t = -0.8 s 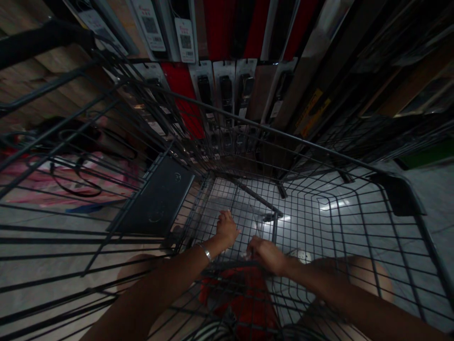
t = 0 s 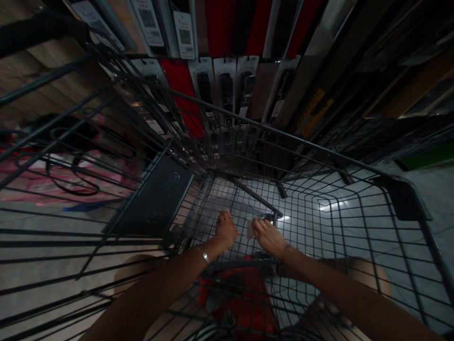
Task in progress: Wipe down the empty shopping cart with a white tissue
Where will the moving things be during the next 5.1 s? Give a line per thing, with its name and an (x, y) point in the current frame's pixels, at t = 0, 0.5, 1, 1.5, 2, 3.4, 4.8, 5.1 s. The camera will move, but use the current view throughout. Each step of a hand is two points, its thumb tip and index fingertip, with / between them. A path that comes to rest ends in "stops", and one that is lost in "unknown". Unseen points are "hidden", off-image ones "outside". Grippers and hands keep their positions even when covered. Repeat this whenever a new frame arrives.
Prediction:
white tissue: (250, 231) (254, 235) (259, 209) (258, 225) (252, 226) hidden (262, 258) (264, 243)
left hand: (237, 231)/(228, 211) (237, 231)/(228, 212) (241, 225)/(243, 208) (246, 235)/(253, 223) (237, 228)/(246, 220) stops
right hand: (257, 232)/(250, 229) (261, 252)/(250, 244) (269, 213)/(262, 212) (265, 229)/(258, 227) (262, 232)/(256, 229) unknown

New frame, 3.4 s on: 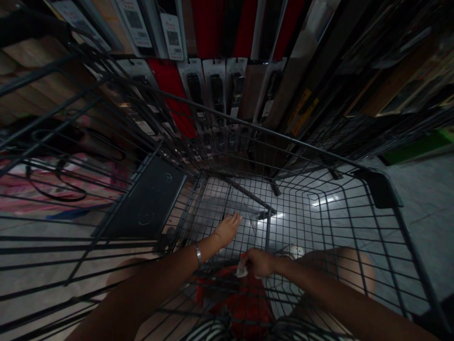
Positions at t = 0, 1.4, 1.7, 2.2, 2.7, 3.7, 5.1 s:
white tissue: hidden (256, 254) (258, 239) (260, 218) (253, 263) (260, 275) (256, 239)
left hand: (232, 228)/(242, 220) (233, 229)/(242, 222) (233, 228)/(242, 219) (233, 229)/(242, 220) (230, 230)/(241, 220) (239, 244)/(252, 227) (238, 240)/(250, 226)

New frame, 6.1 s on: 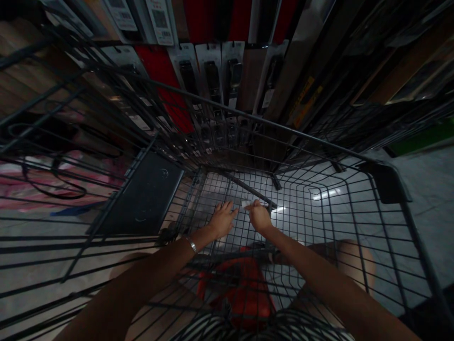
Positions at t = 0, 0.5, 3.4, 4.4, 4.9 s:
white tissue: (245, 205) (245, 242) (266, 267) (261, 260) (265, 254)
left hand: (232, 225)/(238, 210) (232, 222)/(237, 210) (234, 214)/(236, 213) unknown
right hand: (253, 212)/(246, 209) (250, 244)/(242, 246) (269, 267)/(263, 268) (268, 275)/(262, 274) (277, 272)/(265, 262)

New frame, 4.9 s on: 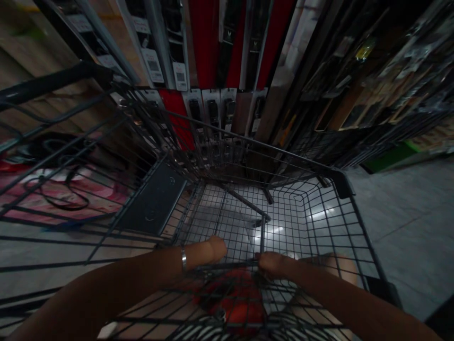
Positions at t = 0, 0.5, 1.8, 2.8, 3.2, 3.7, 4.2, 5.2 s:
white tissue: (258, 258) (260, 266) (261, 219) (259, 203) (259, 213) (261, 213) (256, 253) hidden
left hand: (224, 262)/(225, 254) (229, 243)/(236, 239) (252, 213)/(254, 200) (253, 214)/(254, 200) (252, 214)/(254, 200) (252, 215)/(254, 201) (251, 220)/(254, 204) (247, 248)/(257, 228)
right hand: (268, 273)/(258, 266) (264, 262)/(261, 262) (260, 228)/(255, 231) (262, 205)/(258, 206) (261, 212)/(260, 214) (266, 214)/(262, 213) (262, 260)/(259, 259) (268, 265)/(262, 258)

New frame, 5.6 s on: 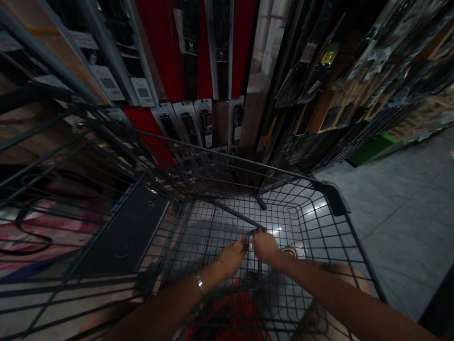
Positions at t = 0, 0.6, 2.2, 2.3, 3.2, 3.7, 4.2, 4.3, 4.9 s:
white tissue: hidden (254, 229) (228, 283) (227, 297) (231, 225) (225, 264) (230, 238) (230, 225) (220, 262)
left hand: (234, 267)/(249, 246) (225, 244)/(226, 227) (224, 244)/(226, 228) (224, 244)/(226, 228) (223, 245)/(225, 231) (207, 261)/(220, 243) (222, 245)/(226, 234) (222, 247)/(227, 233) (216, 254)/(225, 240)

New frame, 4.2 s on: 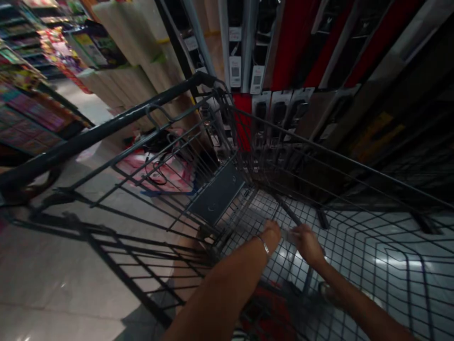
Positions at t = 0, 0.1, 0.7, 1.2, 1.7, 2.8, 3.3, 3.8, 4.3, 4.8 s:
white tissue: (292, 236) (294, 224) (276, 253) (291, 232) (289, 222) (281, 209) (274, 242) (261, 281) (284, 232) (289, 227)
left hand: (280, 238)/(284, 230) (279, 240)/(285, 229) (272, 243)/(282, 235) (272, 230)/(282, 226) (270, 226)/(274, 217) (269, 232)/(273, 219) (270, 239)/(273, 217) stops
right hand: (296, 235)/(290, 232) (298, 225)/(295, 219) (280, 257)/(273, 257) (297, 229)/(293, 226) (293, 225)/(286, 220) (287, 213)/(281, 208) (277, 247)/(268, 245) (271, 282)/(262, 286) (290, 229)/(284, 230) (292, 229)/(286, 224)

